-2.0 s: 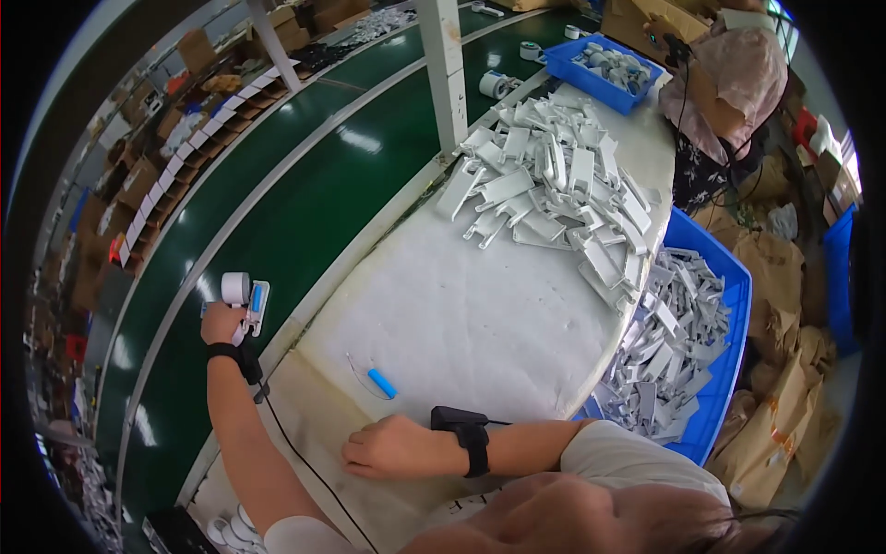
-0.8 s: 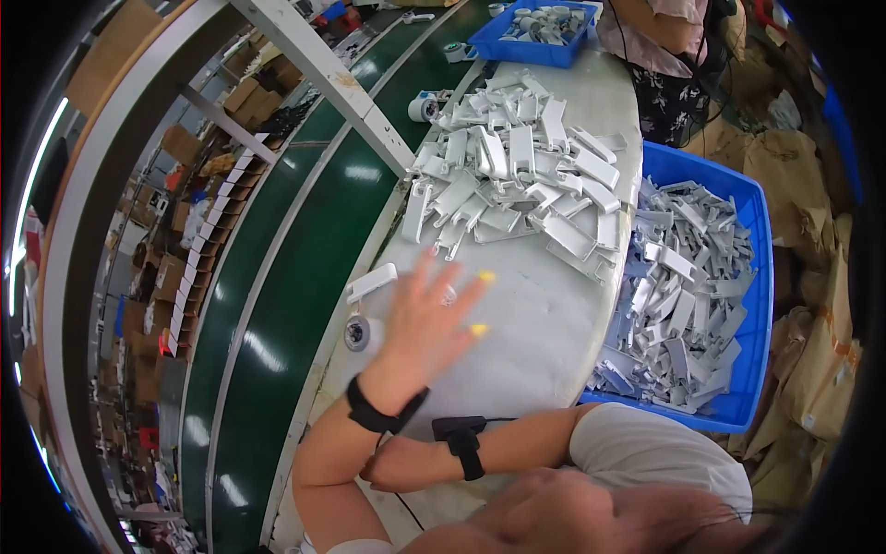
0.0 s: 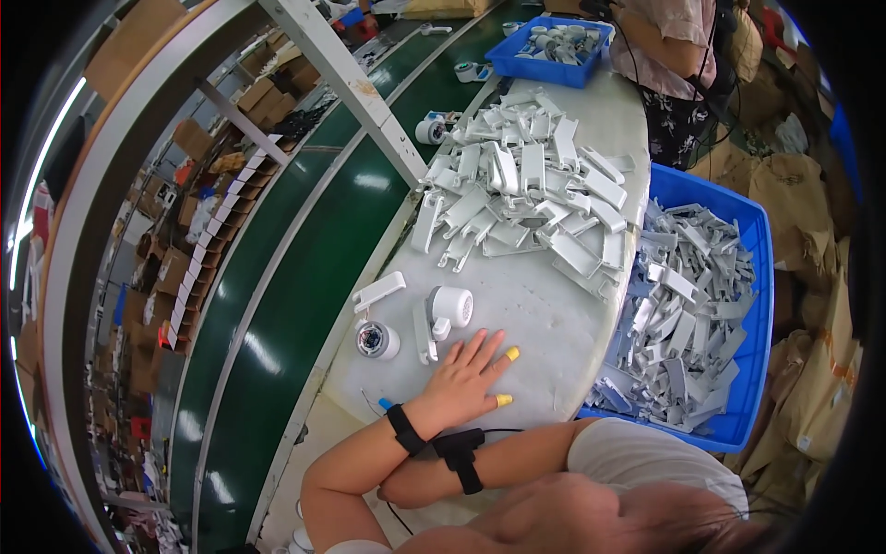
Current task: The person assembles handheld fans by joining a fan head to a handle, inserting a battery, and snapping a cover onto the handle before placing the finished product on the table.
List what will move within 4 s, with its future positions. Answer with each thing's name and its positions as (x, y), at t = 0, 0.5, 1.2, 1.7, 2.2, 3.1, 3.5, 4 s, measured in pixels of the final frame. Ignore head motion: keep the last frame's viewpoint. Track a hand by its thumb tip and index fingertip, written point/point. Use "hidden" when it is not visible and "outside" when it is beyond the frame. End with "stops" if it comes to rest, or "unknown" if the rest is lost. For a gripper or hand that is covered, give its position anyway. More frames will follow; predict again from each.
white handheld fan with blue battery: (377, 321) (377, 321) (377, 321) (399, 307) (353, 325) (370, 405) (388, 404) (380, 408)
left hand: (503, 398)/(511, 353) (501, 398)/(510, 352) (458, 367)/(460, 353) (392, 291)/(374, 274) (329, 309)/(317, 293) (294, 471)/(315, 425) (381, 450)/(368, 428) (352, 439)/(361, 429)
right hand: (394, 497)/(395, 494) (397, 497)/(398, 493) (409, 493)/(407, 490) (421, 492)/(417, 489) (384, 463)/(388, 453) (376, 403)/(348, 345) (387, 412)/(347, 377) (390, 418)/(351, 367)

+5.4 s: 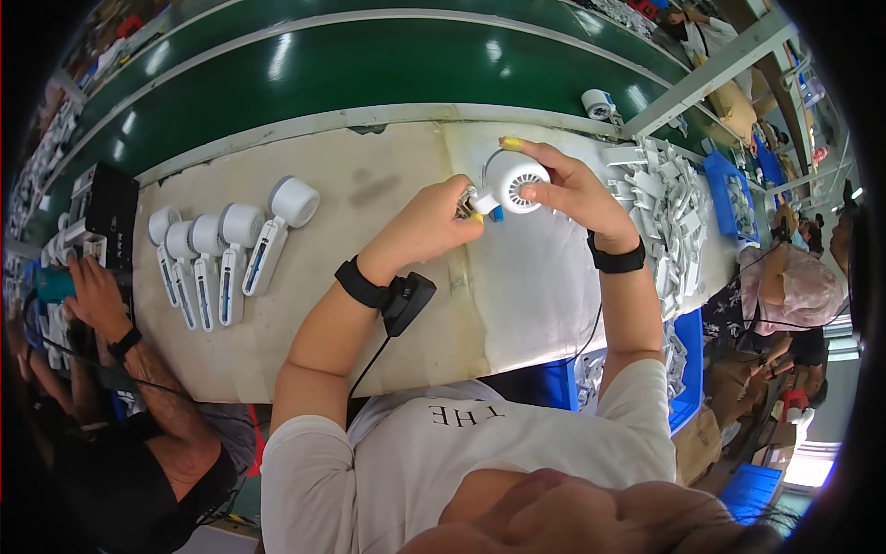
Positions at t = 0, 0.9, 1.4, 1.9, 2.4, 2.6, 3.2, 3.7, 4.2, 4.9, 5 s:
white handheld fan with blue battery: (496, 194) (446, 149) (431, 145) (464, 173) (459, 170) (462, 171) (427, 161) (441, 163) (318, 223) (295, 241) (295, 241)
white handheld fan with blue battery: (599, 105) (599, 105) (599, 105) (599, 105) (599, 105) (599, 105) (599, 105) (599, 105) (599, 105) (497, 87) (491, 96)
white plastic handle cover: hidden hidden hidden (676, 261) (508, 214) (501, 202) (474, 190) (451, 214) hidden hidden hidden
left hand: (474, 222)/(474, 206) (440, 149)/(458, 143) (425, 149)/(435, 135) (459, 176)/(474, 168) (456, 174)/(469, 163) (456, 176)/(465, 159) (441, 169)/(440, 139) (440, 176)/(439, 156) (324, 234)/(324, 201) (501, 98)/(496, 80) (511, 100)/(498, 89)
right hand: (524, 195)/(510, 146) (623, 185)/(620, 177) (673, 265)/(675, 266) (661, 274)/(668, 267) (506, 238)/(528, 195) (487, 222)/(513, 175) (479, 212)/(462, 208) (464, 231)/(467, 219) (467, 242)/(468, 221) (476, 228)/(483, 200) (493, 213)/(513, 175)

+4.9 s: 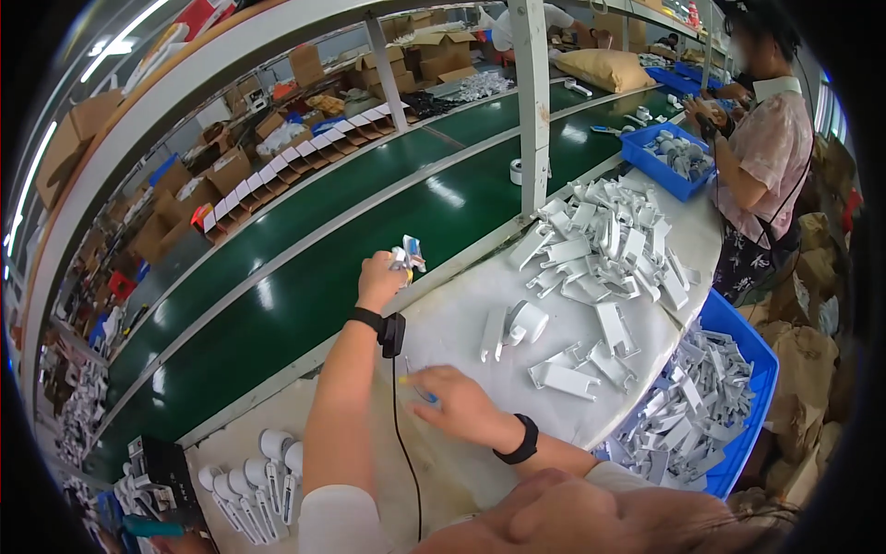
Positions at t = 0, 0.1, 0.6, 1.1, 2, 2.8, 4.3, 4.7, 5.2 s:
white handheld fan with blue battery: (406, 259) (400, 276) (378, 408) (380, 410) (376, 432) (387, 431) (345, 423) (340, 417) (344, 435)
white plastic handle cover: (568, 379) (568, 379) (568, 379) (568, 379) (568, 379) hidden (489, 413) (454, 396) (392, 422)
left hand: (405, 273)/(395, 260) (404, 278)/(394, 272) (334, 387)/(349, 369) (384, 392)/(404, 377) (404, 413)/(413, 406) (426, 425)/(413, 410) (381, 396)/(384, 377) (374, 396)/(379, 374) (388, 409)/(384, 384)
right hand: (417, 412)/(409, 387) (421, 394)/(414, 359) (448, 391)/(435, 321) (457, 339)/(438, 322) (448, 401)/(431, 340) (440, 407)/(418, 358) (502, 405)/(492, 376) (476, 410)/(468, 371) (421, 419)/(396, 385)

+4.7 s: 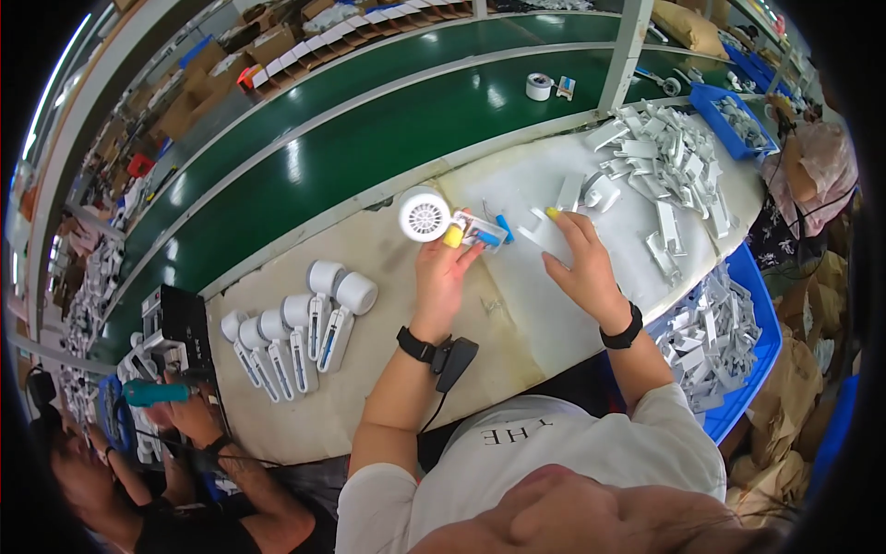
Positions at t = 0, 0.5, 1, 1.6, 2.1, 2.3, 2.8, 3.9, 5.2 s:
white handheld fan with blue battery: (446, 224) (452, 240) (402, 239) (433, 223) (208, 333) (228, 357) (234, 363) stops
white handheld fan with blue battery: (548, 87) (548, 87) (548, 87) (548, 87) (548, 87) (548, 87) (548, 87) (443, 131) (313, 196)
white plastic handle cover: (545, 235) (495, 240) (450, 245) (444, 268) (327, 334) (295, 353) (242, 383) stops
left hand: (454, 231)/(458, 213) (469, 244)/(465, 220) (423, 240)/(419, 213) (435, 227)/(432, 210) (213, 358)/(201, 357) (232, 367)/(227, 369) (427, 252)/(427, 234) (480, 230)/(465, 207) (396, 191)/(420, 185)
right hand: (547, 266)/(550, 223) (498, 260)/(488, 216) (489, 251)/(481, 248) (474, 281)/(482, 267) (481, 292)/(471, 270) (471, 302)/(464, 280) (494, 156)/(491, 140) (458, 145)/(470, 121) (467, 227)/(458, 172)

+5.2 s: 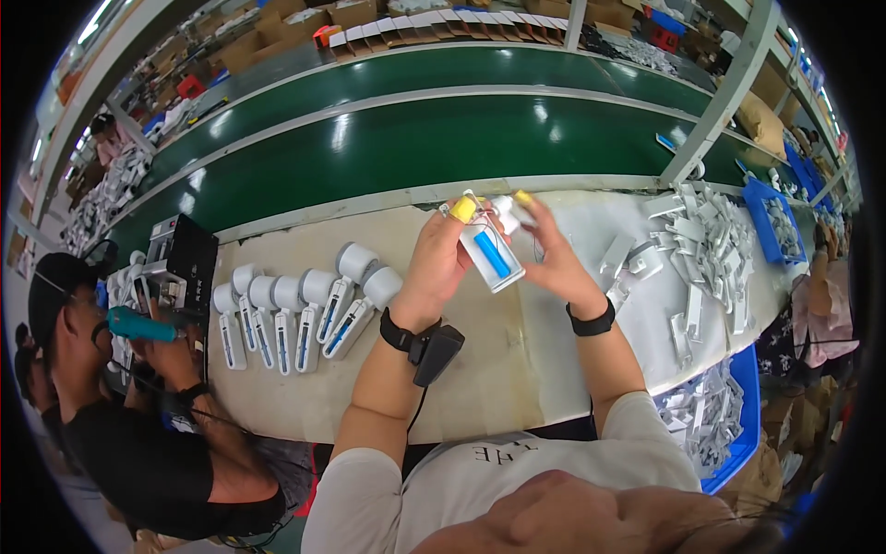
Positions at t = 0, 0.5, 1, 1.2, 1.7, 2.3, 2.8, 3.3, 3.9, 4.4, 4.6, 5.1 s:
white handheld fan with blue battery: (496, 233) (524, 230) (521, 235) (520, 234) (534, 256) (508, 232) (525, 242) (526, 246) (515, 246) (504, 224) (512, 226) (376, 295)
white plastic handle cover: (680, 339) (680, 339) (680, 339) (680, 339) (680, 339) (677, 334) (646, 322) (617, 301) (553, 261) (542, 251) (550, 265) (372, 343)
left hand: (460, 202)/(482, 203) (483, 219)/(503, 224) (499, 242)/(500, 236) (501, 252)/(499, 246) (514, 275)/(508, 271) (494, 235)/(510, 226) (521, 248)/(534, 233) (523, 249)/(537, 236) (526, 256)/(527, 235) (516, 239)/(510, 212) (526, 247)/(525, 217) (380, 315)/(370, 299)
right hand: (513, 258)/(521, 200) (549, 245)/(554, 182) (545, 253)/(555, 184) (549, 252)/(552, 188) (544, 252)/(536, 209) (673, 347)/(687, 340) (664, 329)/(668, 315) (656, 335)/(650, 313) (542, 281)/(555, 231) (565, 261)/(549, 258) (573, 282)/(568, 273) (501, 347)/(494, 318)

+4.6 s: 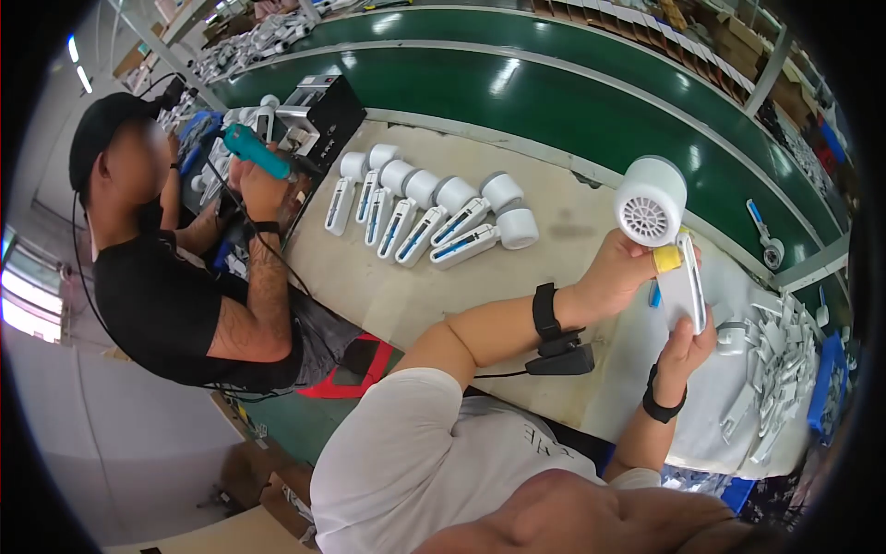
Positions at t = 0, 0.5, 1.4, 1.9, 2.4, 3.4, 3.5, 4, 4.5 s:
white handheld fan with blue battery: (730, 337) (730, 337) (700, 317) (665, 322) (679, 324) (667, 328) (663, 330) (659, 285) (645, 256)
white handheld fan with blue battery: (666, 235) (514, 228) (517, 252) stops
white plastic handle cover: (681, 287) (492, 267) (488, 257) stops
white plastic handle cover: (694, 363) (694, 363) (694, 363) (694, 363) (694, 363) (694, 363) (694, 363) (681, 344) (675, 326)
left hand: (674, 258)/(684, 233) (511, 247)/(508, 229) (667, 332)/(696, 271) (651, 293)/(670, 283) (660, 321)/(663, 316) (646, 343)/(645, 334) (649, 336)/(646, 335) (658, 291)/(669, 286) (649, 275)/(662, 262)
right hand: (686, 315)/(681, 306) (595, 336)/(603, 307) (697, 337)/(715, 297) (676, 360)/(697, 313) (696, 343)/(719, 317) (685, 337)/(693, 294) (682, 339)/(692, 297) (681, 340)/(710, 331) (671, 330)/(691, 310)

